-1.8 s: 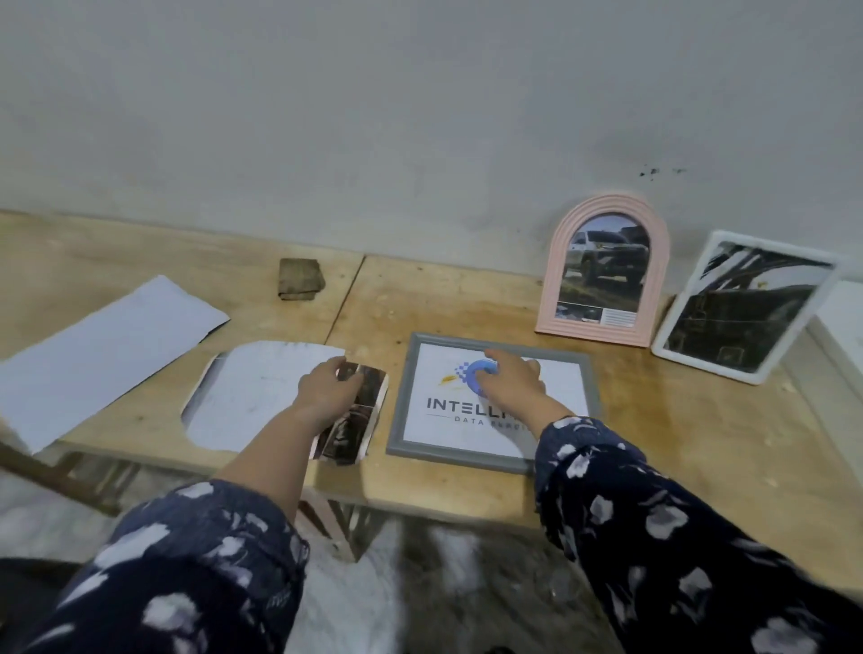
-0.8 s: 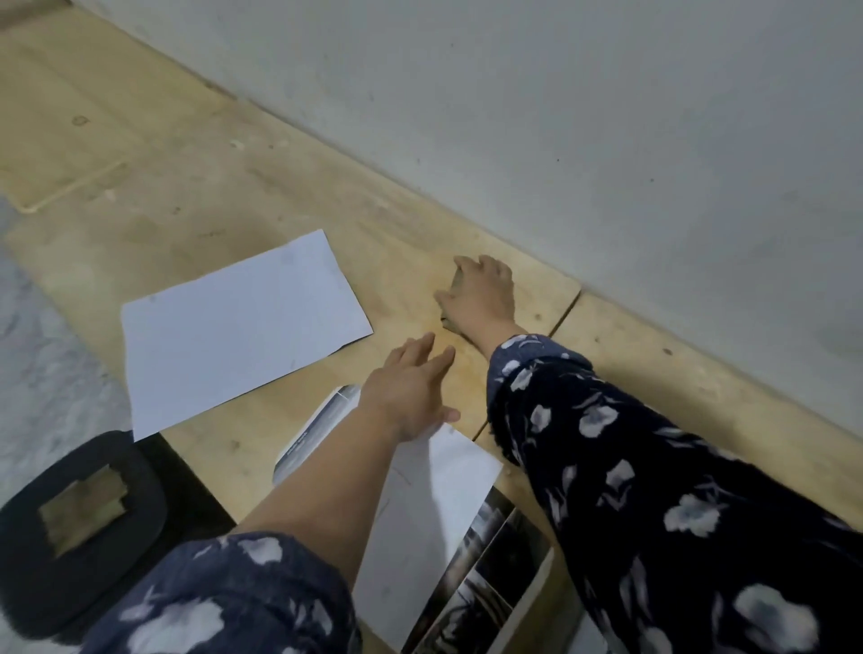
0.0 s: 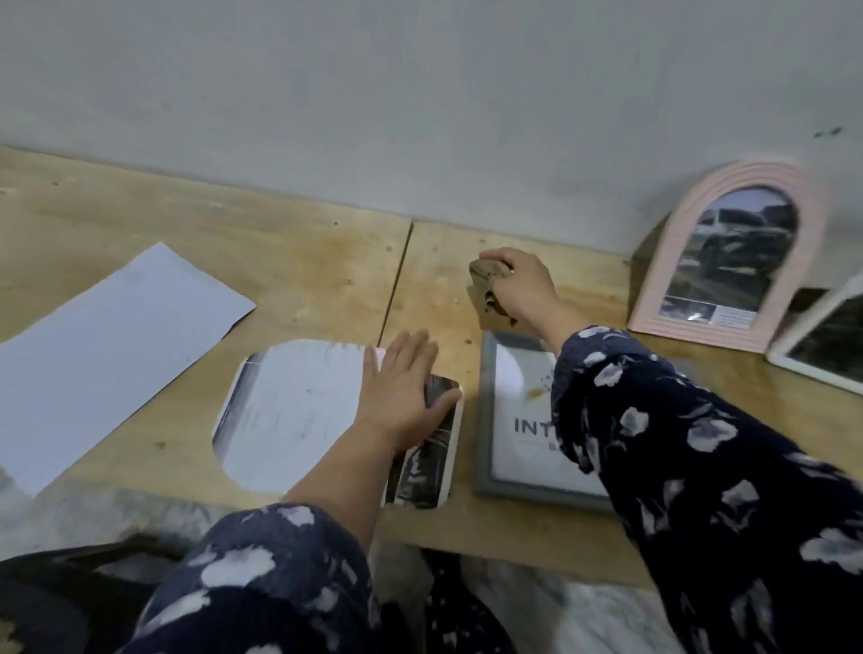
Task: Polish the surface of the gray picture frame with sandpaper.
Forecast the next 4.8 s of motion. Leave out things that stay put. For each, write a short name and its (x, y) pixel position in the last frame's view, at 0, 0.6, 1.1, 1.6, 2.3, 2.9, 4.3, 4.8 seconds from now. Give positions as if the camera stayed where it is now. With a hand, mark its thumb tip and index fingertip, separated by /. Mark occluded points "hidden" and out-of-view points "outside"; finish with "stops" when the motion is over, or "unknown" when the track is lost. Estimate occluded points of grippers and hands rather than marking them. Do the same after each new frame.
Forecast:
brown folded sandpaper: (488, 283) (486, 346) (483, 403) (519, 440) (521, 461) (541, 382) (611, 411) (572, 453)
left hand: (459, 384)/(435, 334) (518, 495)/(458, 396) (517, 491)/(452, 387) (515, 493)/(474, 399) (519, 493)/(494, 411) stops
right hand: (500, 272)/(481, 252) (505, 355)/(488, 351) (510, 418)/(489, 420) (533, 431)/(496, 427) (545, 468)/(511, 455) (560, 401)/(532, 377) (625, 416)/(597, 419) (603, 462)/(563, 454)

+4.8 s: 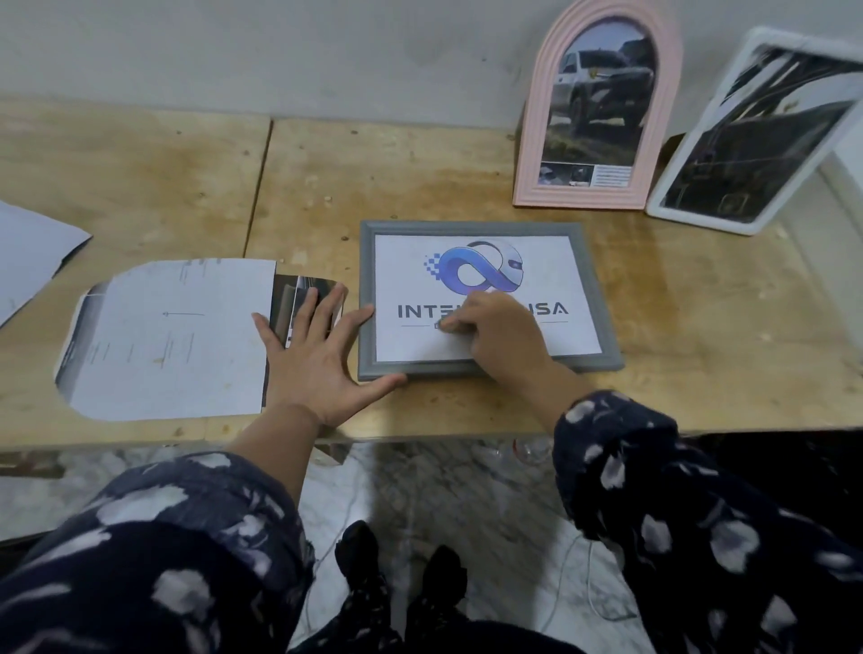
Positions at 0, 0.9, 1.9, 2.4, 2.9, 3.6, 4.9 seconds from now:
brown folded sandpaper: (456, 326) (484, 317) (452, 328) (522, 329) (513, 258) (547, 232) (593, 280)
left hand: (402, 367)/(370, 303) (401, 369)/(370, 306) (461, 362)/(393, 280) (460, 364)/(405, 282) (525, 367)/(480, 274) (527, 375)/(513, 278) (526, 376)/(510, 281)
right hand: (483, 328)/(446, 329) (501, 316)/(471, 308) (476, 334)/(441, 324) (543, 341)/(508, 328) (537, 269)/(510, 270) (562, 234)/(539, 229) (622, 294)/(579, 272)

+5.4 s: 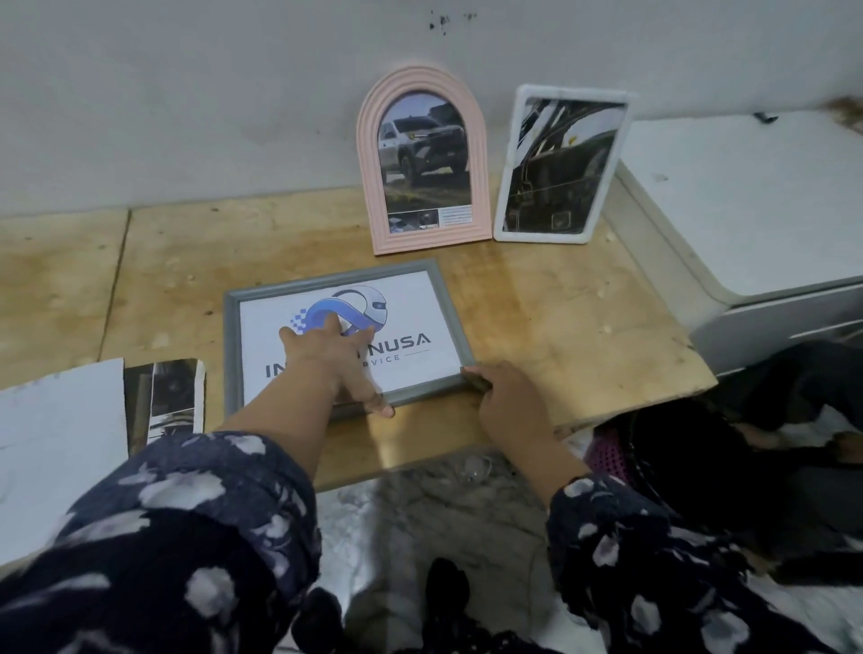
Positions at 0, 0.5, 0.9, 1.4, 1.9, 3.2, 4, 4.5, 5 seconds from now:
brown folded sandpaper: (475, 379) (450, 385) (395, 400) (295, 424) (325, 347) (358, 276) (232, 274) (443, 291) (427, 297)
gray picture frame with logo: (345, 340) (345, 340) (339, 347) (331, 353) (347, 348) (349, 353) (337, 351) (351, 349) (314, 320)
left hand: (391, 411)/(373, 327) (315, 380)/(267, 325) (210, 369)/(232, 405) (191, 360)/(223, 420) (212, 375)/(216, 375) (234, 316)/(229, 314) (233, 315)/(227, 314) (229, 313)/(207, 320) (173, 288)/(174, 276)
right hand: (495, 389)/(467, 362) (464, 405)/(429, 406) (404, 430)/(385, 416) (307, 459)/(290, 437) (306, 340)/(303, 351) (362, 268)/(351, 277) (234, 264)/(217, 268) (438, 262)/(426, 262) (429, 279)/(422, 285)

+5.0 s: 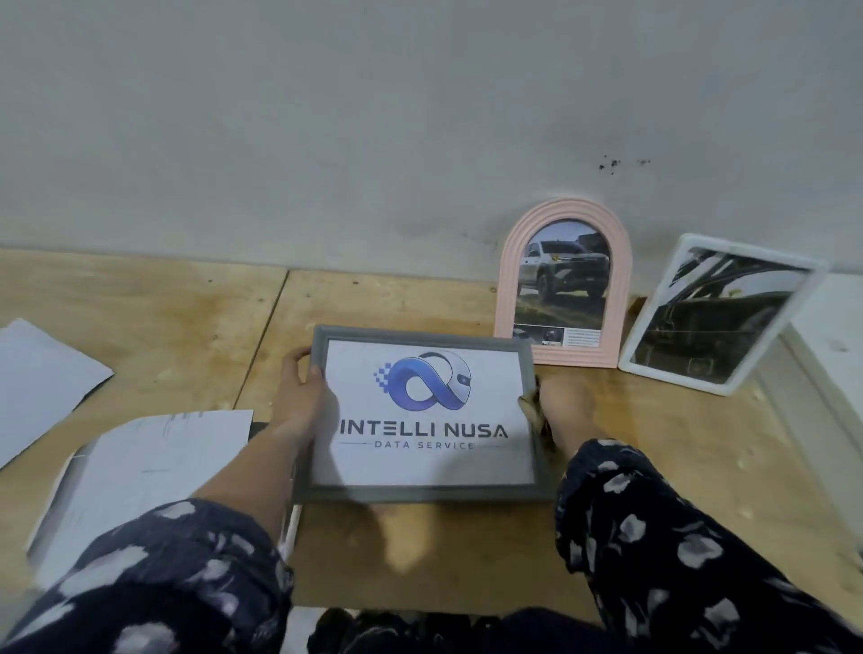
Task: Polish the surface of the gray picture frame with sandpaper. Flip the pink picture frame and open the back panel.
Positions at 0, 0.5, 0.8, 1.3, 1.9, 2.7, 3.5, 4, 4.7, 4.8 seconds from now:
brown folded sandpaper: (534, 411) (354, 329) (239, 345) (209, 377) stops
gray picture frame with logo: (423, 415) (195, 360) outside (12, 274) (309, 241) (329, 238) stops
pink arched picture frame: (564, 285) (564, 285) (564, 285) (564, 285) (564, 285) (564, 285) (562, 284) (536, 268) (497, 377) (484, 404)
brown arched back panel: hidden hidden hidden hidden hidden hidden hidden hidden (505, 366) (489, 391)
arched car brochure cutout: (564, 285) (564, 285) (564, 285) (564, 285) (564, 285) (564, 285) (560, 285) (533, 270) hidden hidden
left hand: (312, 363)/(314, 349) outside/(16, 370) outside outside (192, 201)/(190, 195) (246, 205)/(220, 197) (505, 274)/(493, 260) (465, 239)/(463, 262) (387, 367)/(394, 368) (388, 393)/(389, 375)
right hand: (543, 397)/(535, 403) (362, 296)/(353, 287) (239, 321)/(233, 323) (220, 278)/(221, 269) (427, 275)/(423, 259) (427, 265)/(457, 256) (611, 267)/(647, 232) (603, 233)/(590, 212) (459, 395)/(430, 364) (450, 433)/(424, 402)

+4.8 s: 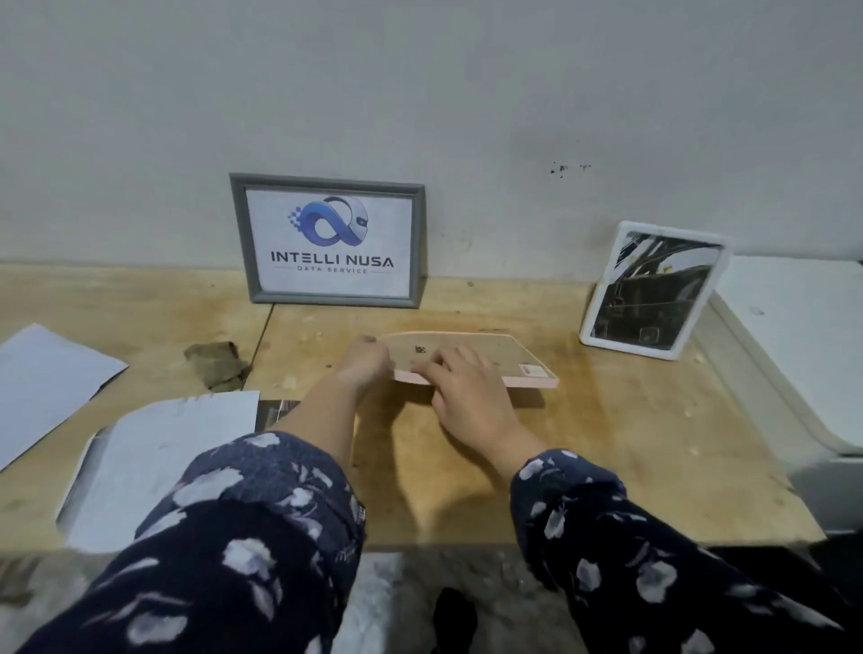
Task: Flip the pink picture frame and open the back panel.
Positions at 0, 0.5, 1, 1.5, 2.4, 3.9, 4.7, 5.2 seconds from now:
pink arched picture frame: (465, 364) (451, 396) (446, 390) stops
brown arched back panel: (469, 355) (451, 394) (447, 391) (444, 394) (444, 393) (458, 352) (607, 419) (601, 430)
left hand: (383, 362)/(383, 351) (379, 413)/(375, 397) (393, 387)/(366, 391) (396, 376)/(367, 386) (412, 396)/(366, 383) (407, 369)/(372, 342) (589, 435)/(554, 399) (592, 428)/(553, 402)
right hand: (437, 388)/(414, 363) (429, 450)/(412, 437) (494, 434)/(517, 388) (498, 439)/(519, 381) (498, 440)/(519, 380) (500, 386)/(535, 352) (717, 466)/(719, 437) (706, 466)/(716, 415)

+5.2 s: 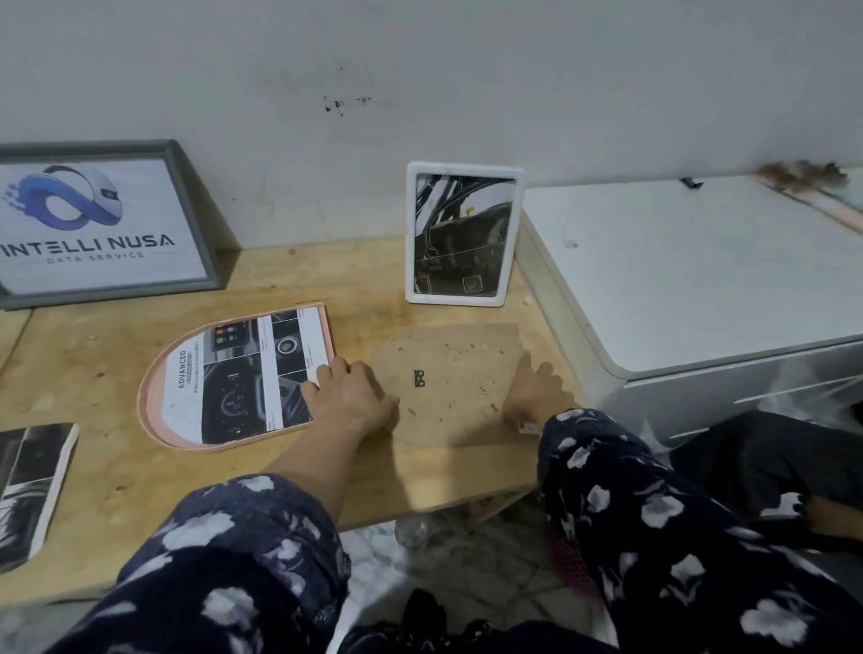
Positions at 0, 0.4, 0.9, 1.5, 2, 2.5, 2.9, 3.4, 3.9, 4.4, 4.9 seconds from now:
brown arched back panel: (449, 384) (471, 372) stops
arched car brochure cutout: (247, 375) (247, 375) (238, 379) (189, 359) outside outside outside outside stops
white arched paper cutout: outside outside outside outside outside outside outside outside outside outside (170, 382)
left hand: (397, 393)/(364, 371) (247, 396)/(202, 380) (201, 415)/(158, 400) (111, 408)/(87, 394) outside outside outside outside outside outside (85, 400)/(83, 361)
right hand: (514, 411)/(529, 356) (375, 376)/(369, 342) (292, 397)/(323, 368) (256, 390)/(278, 342) (14, 419)/(4, 385) outside outside outside outside/(15, 441) outside/(6, 406) (252, 359)/(258, 337)

